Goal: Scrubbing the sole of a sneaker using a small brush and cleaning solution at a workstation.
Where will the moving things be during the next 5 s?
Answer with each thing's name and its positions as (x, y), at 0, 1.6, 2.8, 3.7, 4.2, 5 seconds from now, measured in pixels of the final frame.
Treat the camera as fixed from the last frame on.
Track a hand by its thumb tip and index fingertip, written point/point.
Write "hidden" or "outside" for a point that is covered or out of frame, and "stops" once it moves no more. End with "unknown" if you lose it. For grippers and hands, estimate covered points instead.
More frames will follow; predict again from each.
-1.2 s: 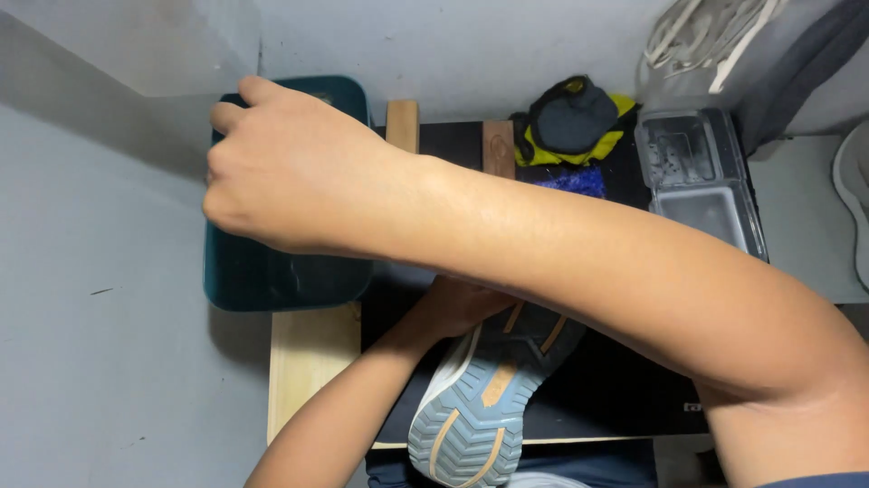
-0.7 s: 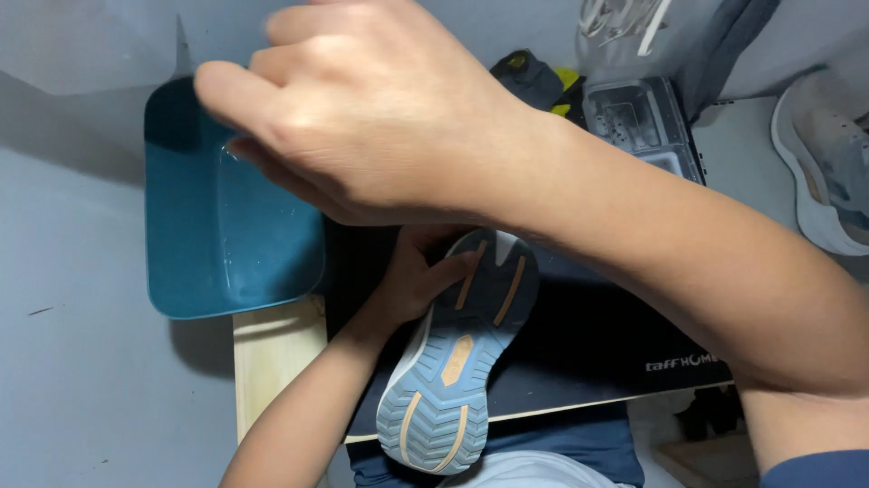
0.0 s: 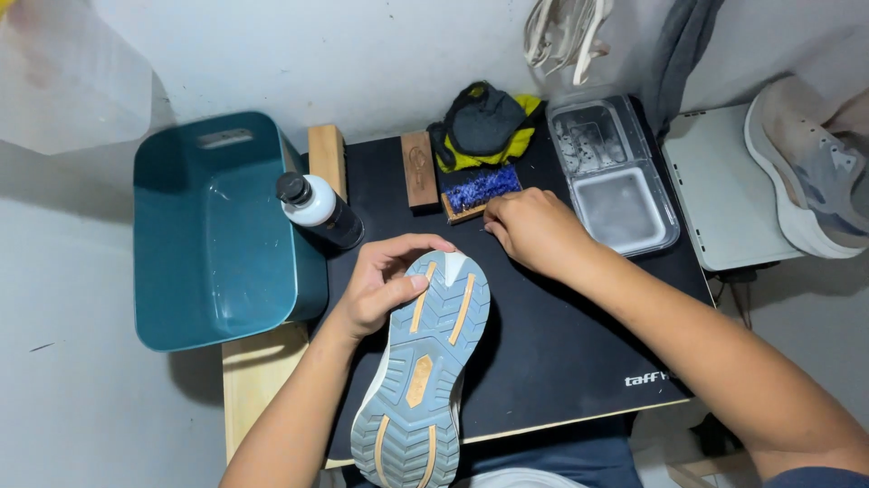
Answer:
sneaker with blue-gray and orange sole: (420, 373) (423, 388) (446, 358) (468, 351) (475, 365) (478, 368)
small red brush: hidden hidden (664, 234) (652, 241) (658, 256) (667, 261)
left hand: (427, 279)/(451, 248) (418, 289)/(417, 254) (473, 395)/(412, 275) (493, 410)/(431, 284) (484, 434)/(431, 301) (501, 433)/(437, 306)

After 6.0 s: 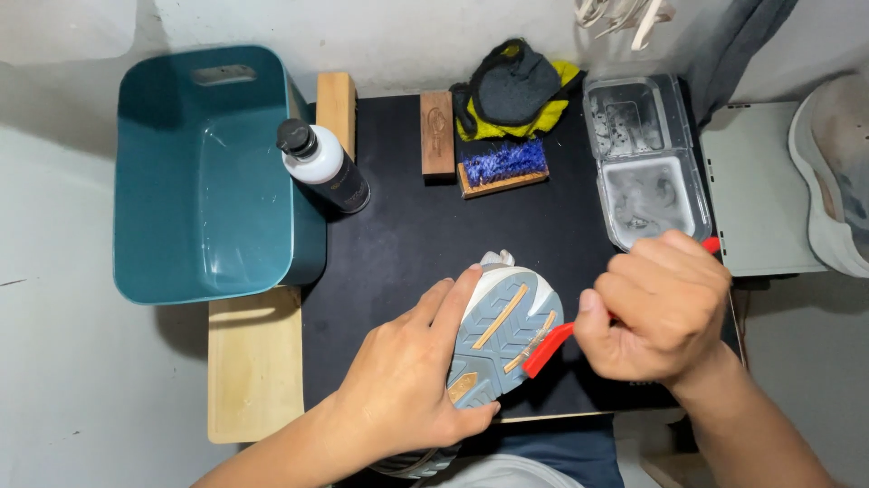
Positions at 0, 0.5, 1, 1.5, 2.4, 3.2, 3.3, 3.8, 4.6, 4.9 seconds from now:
sneaker with blue-gray and orange sole: (478, 362) (458, 367) (455, 357) (444, 324) (434, 321) (434, 318) (436, 318) (433, 322) stops
small red brush: (611, 309) (544, 243) (514, 270) (506, 238) (497, 221) (503, 224) (529, 163) (478, 237) (482, 250) (482, 253)
left hand: (489, 412)/(474, 267) (474, 409)/(476, 262) (474, 404)/(482, 261) (457, 362)/(483, 227) (455, 357)/(473, 233) (454, 358)/(480, 223) (455, 358)/(472, 217) (456, 360)/(455, 257) (453, 361)/(476, 231) (453, 360)/(474, 231)
right hand: (595, 284)/(634, 322) (500, 269)/(549, 275) (480, 286)/(526, 282) (472, 239)/(521, 240) (465, 235)/(512, 236) (471, 229)/(518, 228) (483, 195)/(529, 200) (449, 248)/(493, 246) (450, 258)/(502, 250) (453, 256)/(501, 251)

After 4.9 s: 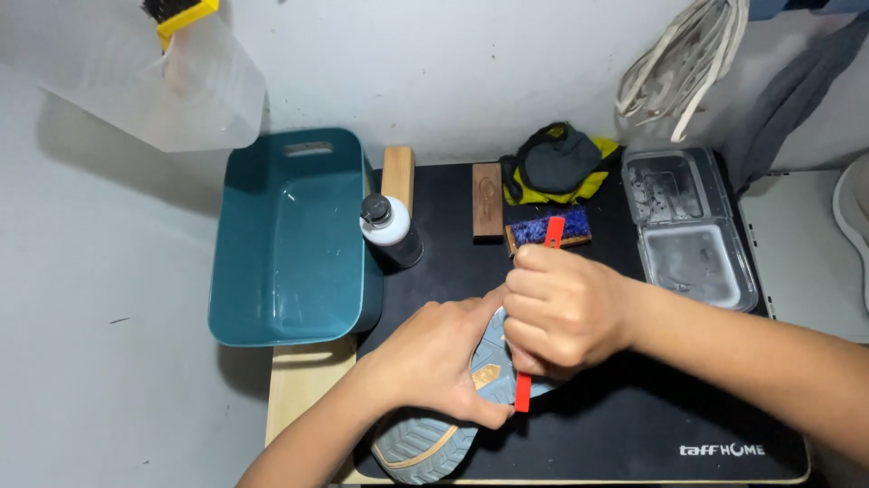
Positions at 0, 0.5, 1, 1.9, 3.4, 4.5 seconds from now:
small red brush: (536, 314) (534, 314) (553, 283) (568, 302) (556, 266) (572, 257)
left hand: (505, 411)/(524, 291) (504, 411)/(521, 302) (505, 410)/(521, 281) stops
right hand: (512, 316)/(553, 313) (505, 320)/(546, 310) (523, 295)/(562, 299) (542, 299)/(581, 299) (520, 293)/(561, 293) (532, 282)/(576, 284)

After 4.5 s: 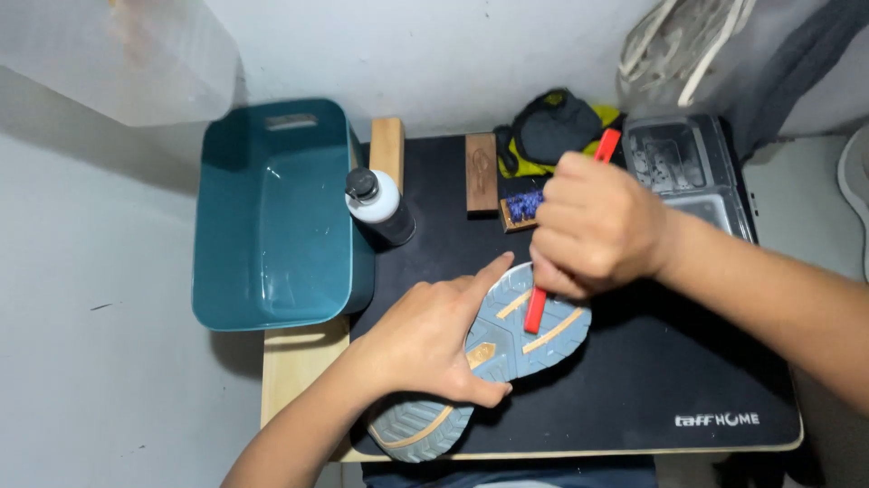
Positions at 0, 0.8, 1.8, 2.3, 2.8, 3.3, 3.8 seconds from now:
small red brush: (568, 233) (575, 249) (563, 252) (546, 217) (544, 254) (536, 321) (571, 268)
right hand: (525, 262)/(572, 262) (546, 263)/(585, 263) (532, 261)/(572, 267) (503, 255)/(554, 253) (505, 291)/(555, 288) (506, 329)/(554, 323) (537, 278)/(585, 284)

